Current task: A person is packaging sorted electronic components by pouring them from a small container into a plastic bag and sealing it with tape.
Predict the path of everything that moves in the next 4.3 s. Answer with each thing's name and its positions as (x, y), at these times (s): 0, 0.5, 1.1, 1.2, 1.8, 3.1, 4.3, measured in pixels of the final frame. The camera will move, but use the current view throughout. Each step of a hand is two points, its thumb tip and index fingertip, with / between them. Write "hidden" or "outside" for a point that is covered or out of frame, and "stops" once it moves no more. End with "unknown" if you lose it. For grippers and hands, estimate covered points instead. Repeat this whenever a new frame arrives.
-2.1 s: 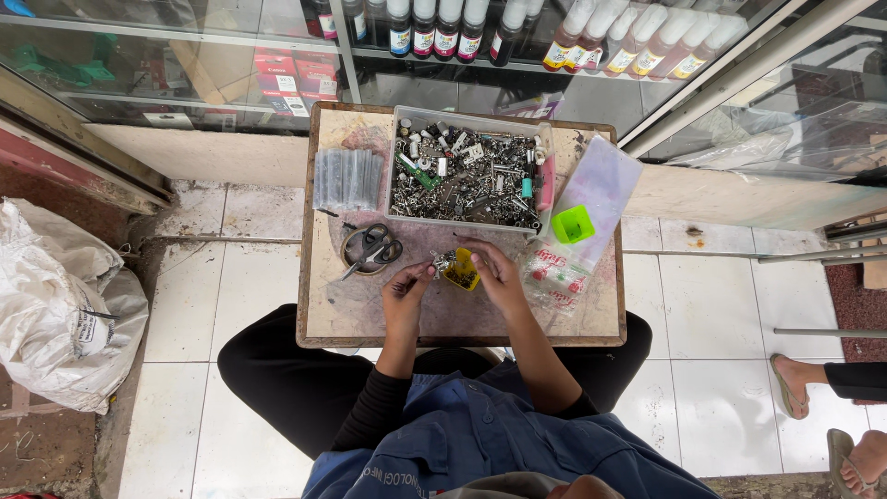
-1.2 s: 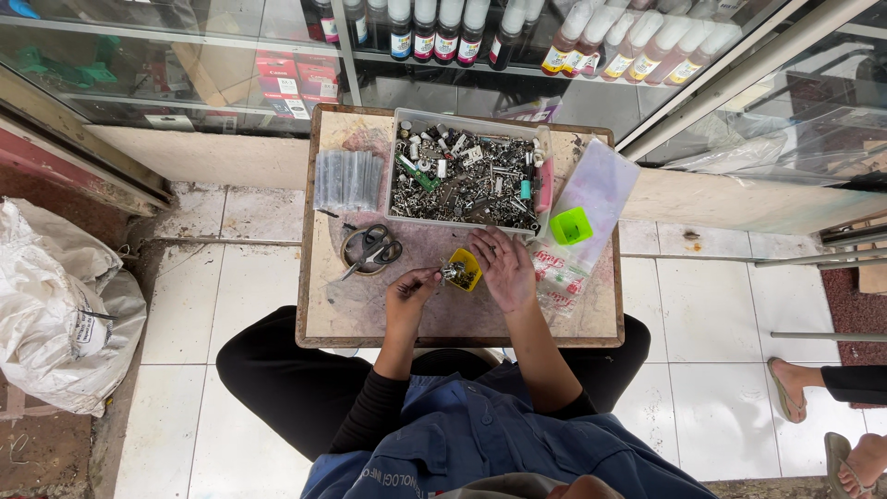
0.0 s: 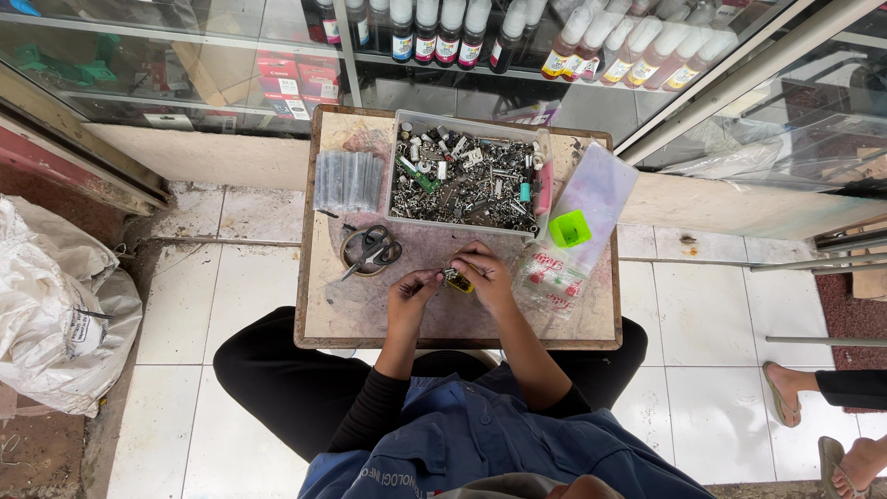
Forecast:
right hand: (453, 260)/(448, 259) (455, 265)/(457, 259) (509, 245)/(489, 223) (530, 237)/(496, 214) (489, 254)/(466, 232) (483, 257)/(474, 239) (460, 274)/(459, 263)

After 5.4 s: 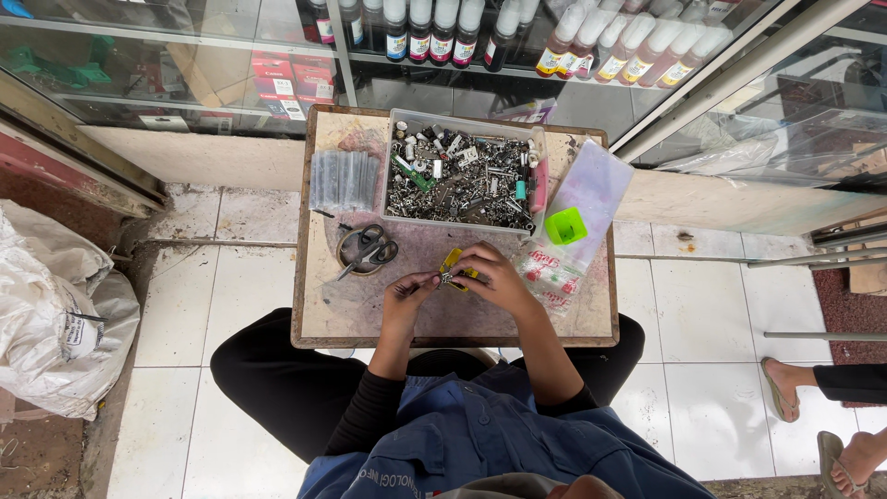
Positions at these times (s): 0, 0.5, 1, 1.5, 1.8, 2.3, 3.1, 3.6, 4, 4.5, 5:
small magnetic metal tool: (439, 279) (437, 275) (436, 271) (439, 270) (437, 273) (439, 275) (440, 274) (441, 276) (441, 277) (428, 265) (472, 214)
left hand: (442, 277)/(439, 273) (439, 273)/(434, 268) (437, 270)/(431, 266) (440, 270)/(433, 266) (438, 270)/(433, 268) (441, 273)/(435, 272) (443, 273)/(439, 268) (445, 275)/(440, 271) (443, 278)/(438, 272) (428, 268)/(423, 265) (434, 274)/(432, 262)
right hand: (453, 275)/(452, 271) (450, 274)/(448, 269) (488, 253)/(480, 254) (496, 250)/(475, 230) (447, 277)/(442, 265) (445, 279)/(442, 265) (457, 269)/(454, 256) (453, 268)/(451, 263) (468, 247)/(462, 246) (485, 252)/(454, 238) (473, 219)/(477, 208)

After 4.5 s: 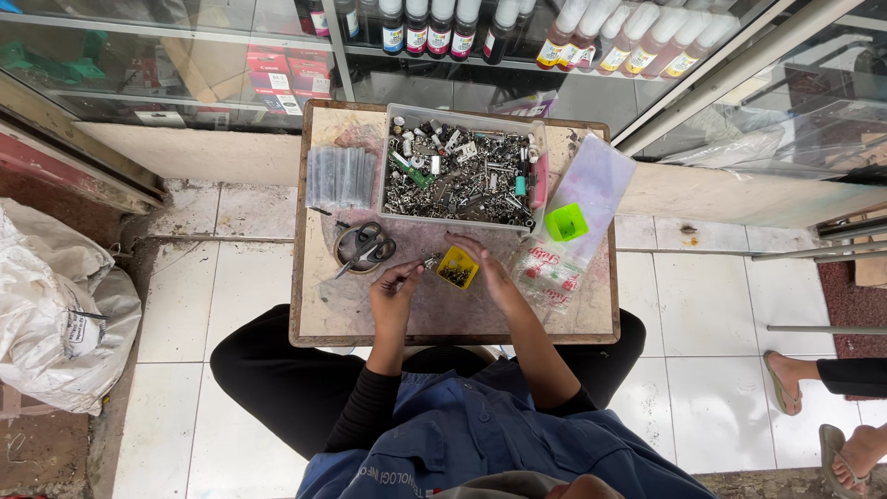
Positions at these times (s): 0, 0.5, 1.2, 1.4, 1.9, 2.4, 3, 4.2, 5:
small magnetic metal tool: (425, 263) (470, 211) hidden hidden hidden hidden hidden hidden hidden
left hand: (426, 266)/(420, 263) (432, 272)/(430, 260) (427, 269)/(432, 269) (426, 270)/(431, 270) (422, 279)/(425, 279) (441, 287)/(444, 285) (541, 275)/(536, 275) (537, 281)/(542, 270) (512, 311)/(513, 302)
right hand: (483, 251)/(452, 236) (471, 216)/(475, 205) (461, 211)/(459, 203) (458, 213)/(456, 208) (530, 240)/(528, 235) (552, 294)/(552, 278) (567, 287)/(556, 278) (553, 266)/(556, 269) (576, 233)/(568, 232)

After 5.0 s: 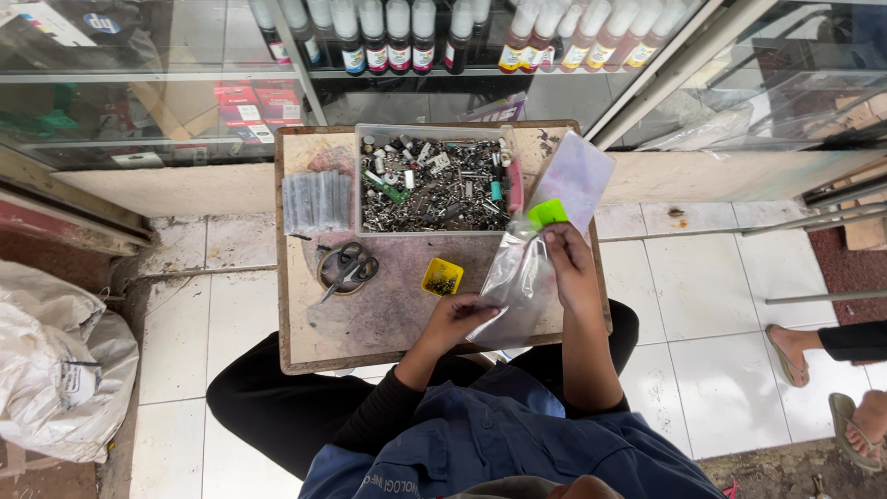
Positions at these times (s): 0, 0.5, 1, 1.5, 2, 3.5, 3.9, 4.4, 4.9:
clear plastic bag: (513, 284) (444, 290) (361, 278) (391, 282) (408, 280) (379, 287) (384, 288) stops
left hand: (499, 315)/(500, 307) (452, 339)/(452, 338) (399, 287)/(396, 302) (409, 291)/(386, 283) (430, 315)/(435, 294) (403, 316)/(408, 292) (411, 308)/(418, 295) (399, 318)/(415, 289) (394, 302)/(399, 281)
right hand: (551, 233)/(544, 233) (442, 247)/(428, 221) (446, 271)/(450, 285) (430, 289)/(437, 297) (426, 300)/(443, 305) (432, 303)/(428, 295) (433, 308)/(429, 289) (437, 302)/(430, 294) (448, 297)/(449, 258)

